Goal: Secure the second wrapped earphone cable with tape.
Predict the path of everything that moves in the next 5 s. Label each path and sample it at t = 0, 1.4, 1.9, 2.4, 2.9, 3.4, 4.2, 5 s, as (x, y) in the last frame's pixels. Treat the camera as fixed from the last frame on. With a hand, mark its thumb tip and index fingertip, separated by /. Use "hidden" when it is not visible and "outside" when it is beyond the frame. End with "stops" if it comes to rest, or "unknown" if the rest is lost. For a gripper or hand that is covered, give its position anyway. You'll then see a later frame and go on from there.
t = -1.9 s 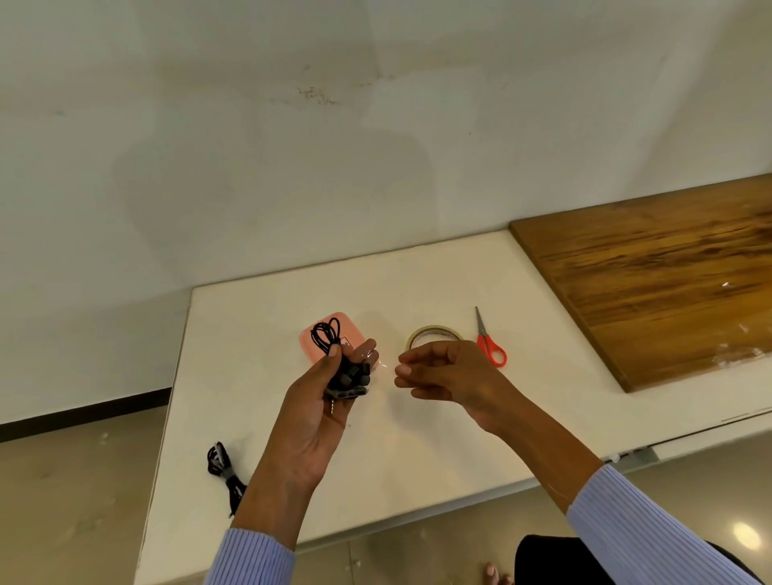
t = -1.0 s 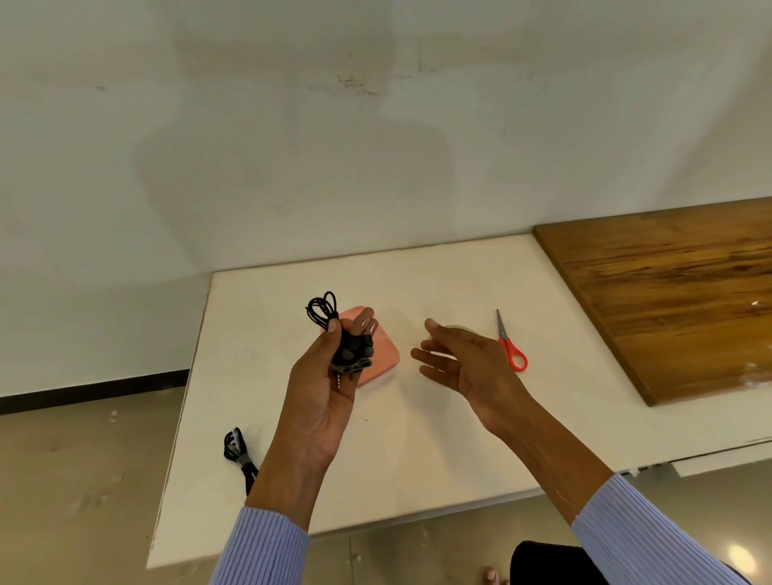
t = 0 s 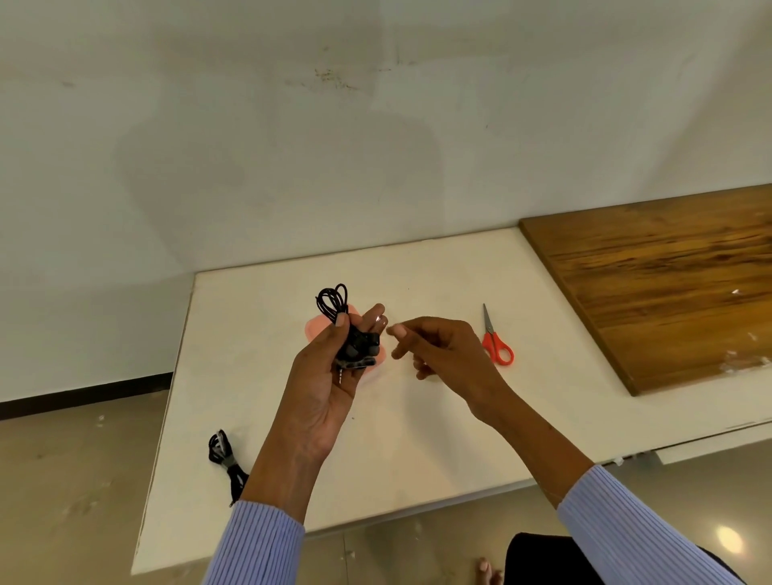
black coiled earphones: (347, 330) (368, 334) (370, 340) (387, 344) (397, 339) (386, 339) (403, 349) (390, 342)
left hand: (347, 318)/(365, 315) (369, 326)/(387, 329) (374, 334)/(391, 350) (389, 351)/(409, 350) (398, 336)/(418, 345) (379, 324)/(400, 331) (401, 330)/(426, 342) (388, 338)/(403, 351)
right hand: (394, 329)/(388, 333) (399, 329)/(405, 335) (390, 340)/(393, 344) (389, 341)/(394, 352) (397, 337)/(402, 344) (398, 339)/(392, 341) (410, 349)/(398, 360) (413, 336)/(400, 339)

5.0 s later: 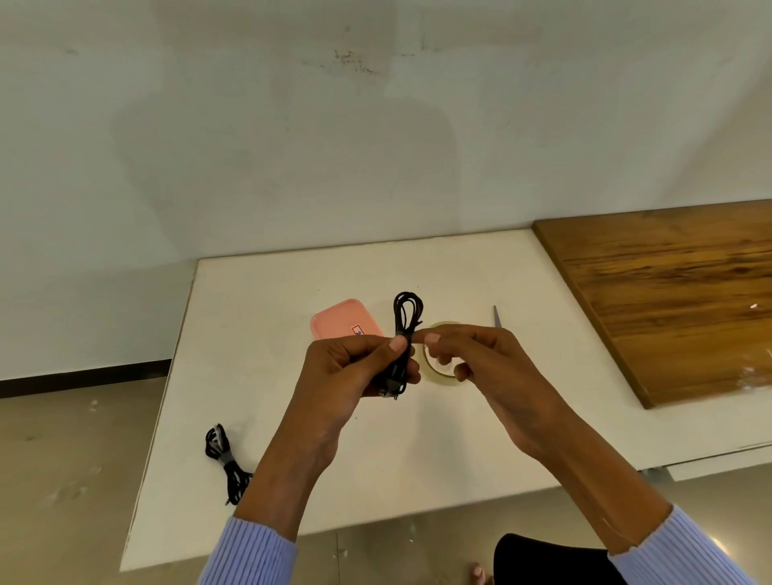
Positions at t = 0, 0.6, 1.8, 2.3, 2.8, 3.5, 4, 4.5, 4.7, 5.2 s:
black coiled earphones: (403, 343) (412, 355) (418, 340) (422, 347) (419, 353) (414, 343) (416, 355) (410, 343) (409, 343) (406, 338)
left hand: (401, 339)/(417, 353) (410, 343)/(427, 376) (416, 343)/(436, 359) (413, 336)/(427, 349) (426, 361)/(432, 375) (403, 338)/(430, 369) (399, 336)/(423, 363) (411, 352)/(424, 369) (403, 351)/(422, 368) (406, 340)/(419, 364)
right hand: (427, 338)/(414, 340) (426, 354)/(405, 363) (427, 344)/(411, 348) (428, 347)/(418, 353) (433, 365)/(415, 361) (432, 353)/(416, 353) (420, 351)/(417, 361) (421, 352)/(409, 362) (419, 346)/(410, 358) (420, 341)/(407, 347)

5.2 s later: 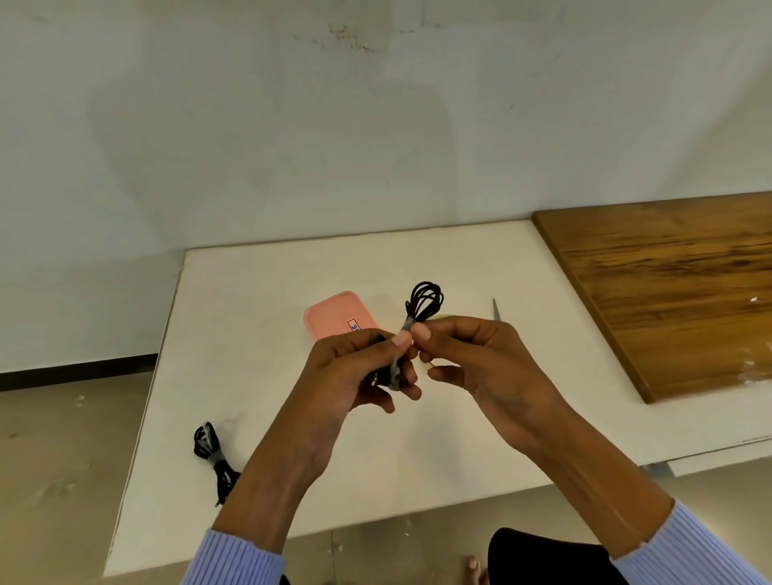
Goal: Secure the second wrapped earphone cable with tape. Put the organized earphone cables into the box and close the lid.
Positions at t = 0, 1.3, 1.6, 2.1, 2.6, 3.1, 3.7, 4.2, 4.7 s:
black coiled earphones: (407, 333) (417, 324) (420, 333) (416, 325) (421, 327) (280, 405) (261, 400) stops
pink box lid: (341, 322) (341, 322) (341, 322) (341, 322) (341, 322) (341, 322) (341, 322) (363, 363) (365, 360)
left hand: (407, 334)/(420, 360) (407, 317)/(443, 353) (422, 333)/(446, 357) (413, 357)/(440, 365) (335, 329)/(363, 353) (194, 359)/(227, 376) (230, 343)/(261, 358) (329, 366)/(352, 369) (323, 360)/(354, 377)
right hand: (421, 336)/(407, 342) (431, 329)/(418, 339) (429, 338)/(415, 348) (422, 327)/(431, 358) (418, 324)/(412, 335) (274, 401)/(291, 402) (297, 348)/(287, 341) (350, 453)/(362, 384) (361, 387)/(360, 368)

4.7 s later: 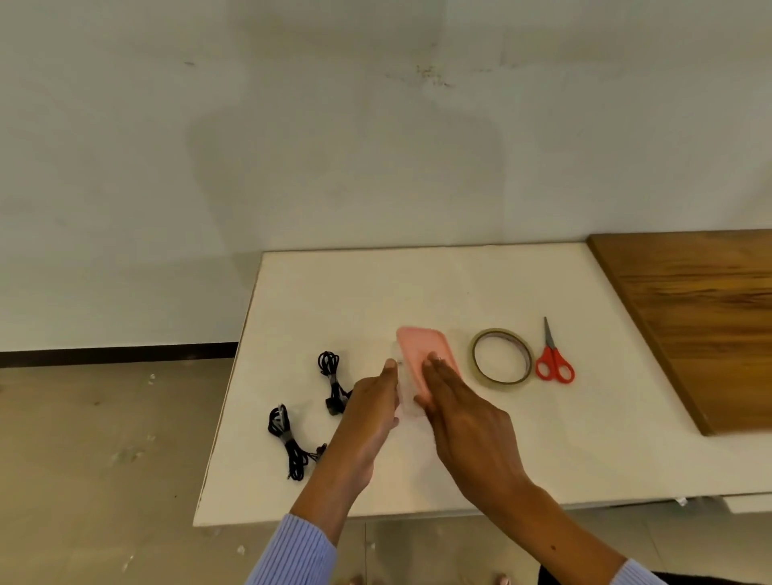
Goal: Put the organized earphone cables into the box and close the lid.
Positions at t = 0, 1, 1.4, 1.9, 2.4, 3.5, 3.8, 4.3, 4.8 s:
black coiled earphones: (334, 384) (334, 384) (320, 375) (418, 374) (426, 380) stops
black coiled earphones: (291, 441) (291, 441) (291, 441) (291, 441) (286, 431) (409, 373) stops
pink box lid: (427, 362) (525, 433) (525, 433) (525, 433) (525, 433) (525, 433) (514, 430) (504, 427) (488, 354)
clear plastic box: (408, 388) (424, 388) stops
left hand: (390, 359)/(414, 377) (288, 381)/(313, 384) (253, 381)/(279, 381) (260, 376)/(286, 377) (246, 380)/(273, 373) (366, 363)/(383, 376) (373, 360)/(389, 375) (373, 359)/(388, 370) (384, 352)/(392, 356)
right hand: (427, 385)/(421, 370) (421, 394)/(408, 381) (330, 382)/(331, 369) (411, 355)/(422, 350) (279, 430)/(296, 424) (488, 407)/(490, 379) (491, 459)/(487, 392) (497, 448)/(491, 412) (508, 321)/(492, 323)

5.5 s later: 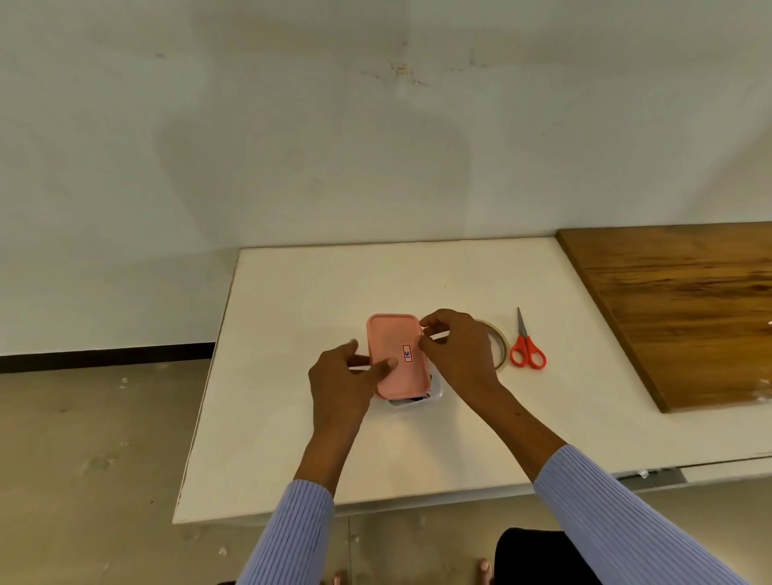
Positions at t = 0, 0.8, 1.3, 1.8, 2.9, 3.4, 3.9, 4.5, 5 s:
pink box lid: (398, 356) (406, 368) (406, 368) (405, 376) (406, 379) (395, 365) (393, 350) (384, 330) (383, 326)
roll of tape: (481, 346) (481, 346) (481, 346) (481, 346) (481, 346) (481, 346) (477, 344) (445, 326) (446, 333)
left hand: (393, 354)/(361, 335) (375, 359)/(364, 333) (375, 360)/(367, 348) (374, 393)/(364, 403) (364, 372)/(357, 372) (355, 377)/(345, 363) (398, 383)/(408, 346) (395, 355)/(399, 322) (394, 356)/(397, 325)
right hand: (420, 336)/(419, 325) (419, 354)/(429, 351) (428, 384)/(435, 383) (435, 362)/(442, 358) (432, 345)/(432, 350) (432, 371)/(446, 374) (465, 360)/(466, 345) (456, 363)/(438, 345) (479, 360)/(483, 337)

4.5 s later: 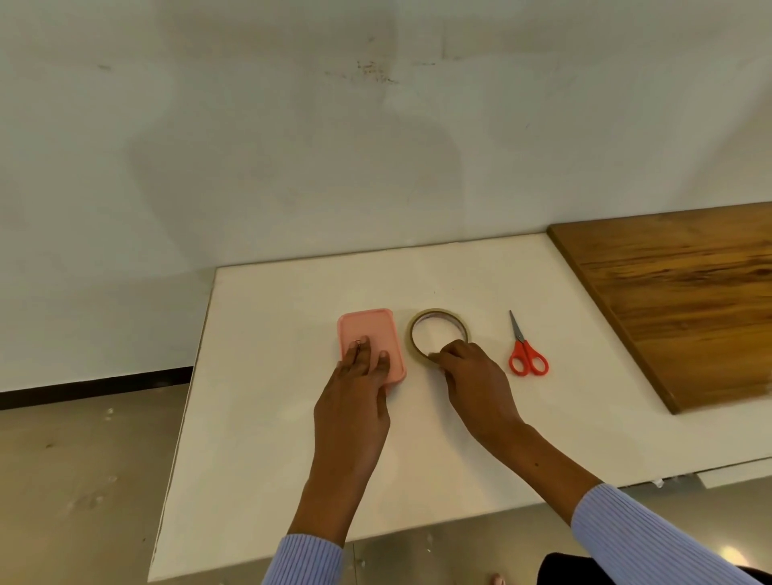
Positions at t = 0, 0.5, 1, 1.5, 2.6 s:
red-handled scissors: (522, 346) (522, 346) (493, 334) (493, 341) (492, 341)
right hand: (451, 375)/(431, 357) (475, 371)/(478, 345) (492, 369)/(478, 351) (490, 362)/(489, 354) (484, 360)/(498, 347)

